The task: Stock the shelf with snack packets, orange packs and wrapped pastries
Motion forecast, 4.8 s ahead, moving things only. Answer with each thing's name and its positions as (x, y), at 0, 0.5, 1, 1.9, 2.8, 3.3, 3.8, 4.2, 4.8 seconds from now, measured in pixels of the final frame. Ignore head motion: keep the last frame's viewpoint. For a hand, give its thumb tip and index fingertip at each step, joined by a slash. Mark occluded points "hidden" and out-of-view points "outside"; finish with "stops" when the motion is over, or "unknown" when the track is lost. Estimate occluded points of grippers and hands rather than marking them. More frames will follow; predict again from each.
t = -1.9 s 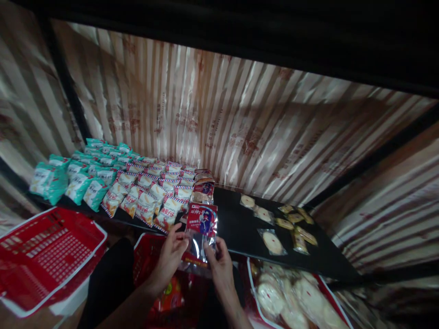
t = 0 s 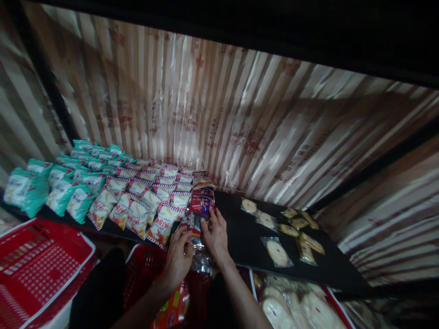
left hand: (187, 243)/(193, 233) (190, 243)/(195, 231) (191, 242)/(195, 232) (193, 243)/(197, 230) (163, 277)/(171, 272) (158, 318)/(156, 323) (157, 327)/outside (159, 281)/(161, 285) (164, 266)/(168, 260)
right hand: (204, 219)/(210, 209) (206, 216)/(206, 203) (195, 215)/(201, 202) (198, 213)/(204, 200) (193, 280)/(188, 265) outside/(164, 321) unknown

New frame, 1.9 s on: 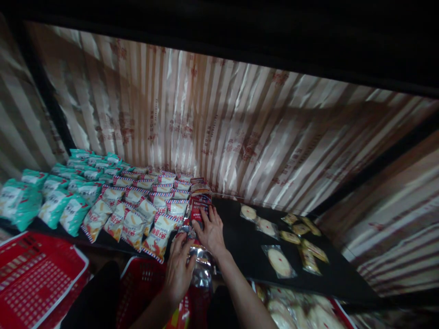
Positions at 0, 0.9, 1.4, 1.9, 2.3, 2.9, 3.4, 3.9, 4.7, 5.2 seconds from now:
red and silver snack packet: hidden hidden hidden hidden (158, 317) (159, 315) (178, 310) (195, 293) (210, 254) (215, 229)
left hand: (191, 255)/(194, 240) (158, 293)/(167, 287) outside outside (155, 298)/(158, 303) (159, 282)/(164, 274) (155, 290)/(158, 271) (192, 298)/(193, 284) (204, 242)/(207, 239) (206, 214)/(200, 205)
right hand: (195, 222)/(202, 208) (189, 297)/(185, 279) outside unknown

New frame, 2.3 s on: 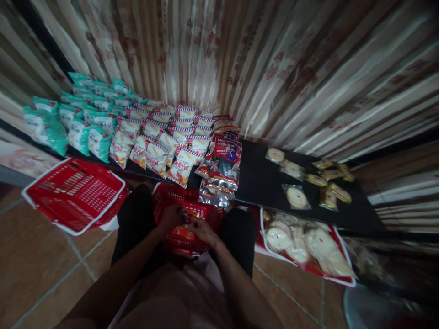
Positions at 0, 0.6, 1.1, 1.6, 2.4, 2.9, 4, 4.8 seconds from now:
red and silver snack packet: (185, 219) (188, 220) (205, 219) (220, 211) (235, 186) (245, 165) (230, 166) (230, 166)
left hand: (183, 210)/(185, 212) (188, 201)/(192, 196) (187, 206)/(187, 194) (223, 215)/(221, 206) (237, 174)/(236, 173) (242, 146)/(231, 139) (223, 131)/(225, 132) (228, 133)/(229, 134)
right hand: (186, 224)/(184, 225) (191, 231)/(187, 231) (220, 225)/(209, 214) (235, 216)/(228, 197) (250, 191)/(247, 180) (258, 155)/(263, 148) (238, 127)/(235, 125) (238, 129)/(235, 127)

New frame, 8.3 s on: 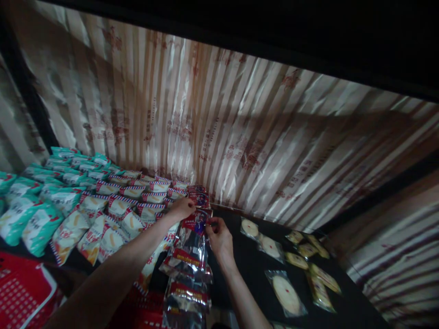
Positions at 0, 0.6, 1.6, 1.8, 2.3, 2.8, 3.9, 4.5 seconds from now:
left hand: (194, 208)/(196, 209) (195, 207)/(197, 208) (197, 207)/(196, 205) (197, 206)/(196, 205) (197, 206)/(197, 204) (192, 205)/(194, 203) (207, 233)/(203, 219) (208, 233)/(206, 219)
right hand: (209, 224)/(209, 222) (210, 225)/(209, 219) (211, 216)/(209, 212) (210, 215)/(209, 212) (204, 203)/(202, 197) (196, 200)/(191, 205) (201, 196)/(198, 207) (195, 199)/(193, 199)

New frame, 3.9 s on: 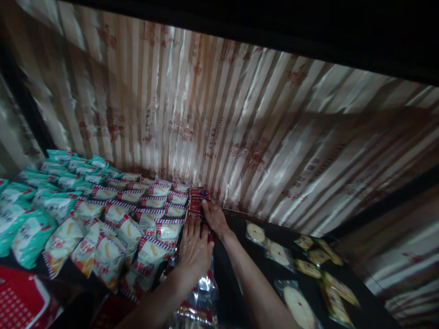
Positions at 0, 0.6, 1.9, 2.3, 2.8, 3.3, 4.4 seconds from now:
red and silver snack packet: (196, 247) (195, 246) (194, 247) (195, 247) (192, 246) (188, 257) (188, 258)
left hand: (210, 241)/(206, 225) (212, 241)/(210, 226) (207, 241)/(205, 223) (209, 239)/(206, 222) (210, 242)/(205, 224) (185, 267)/(183, 246) (177, 288)/(177, 266)
right hand: (203, 200)/(201, 212) (197, 203)/(195, 203) (193, 206)/(190, 204) (195, 202)/(190, 202) (212, 207)/(207, 203) (225, 248)/(219, 237) (202, 258)/(197, 248)

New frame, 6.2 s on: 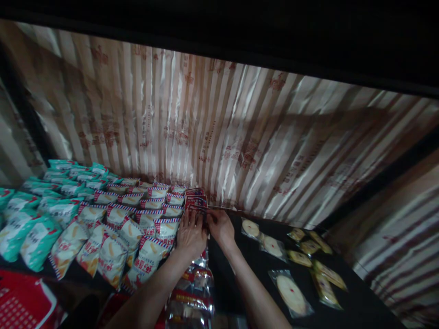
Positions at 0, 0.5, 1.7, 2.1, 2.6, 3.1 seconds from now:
left hand: (204, 230)/(201, 216) (203, 233)/(200, 219) (200, 239)/(198, 224) (203, 239)/(198, 222) stops
right hand: (209, 215)/(205, 212) (186, 204)/(188, 198) stops

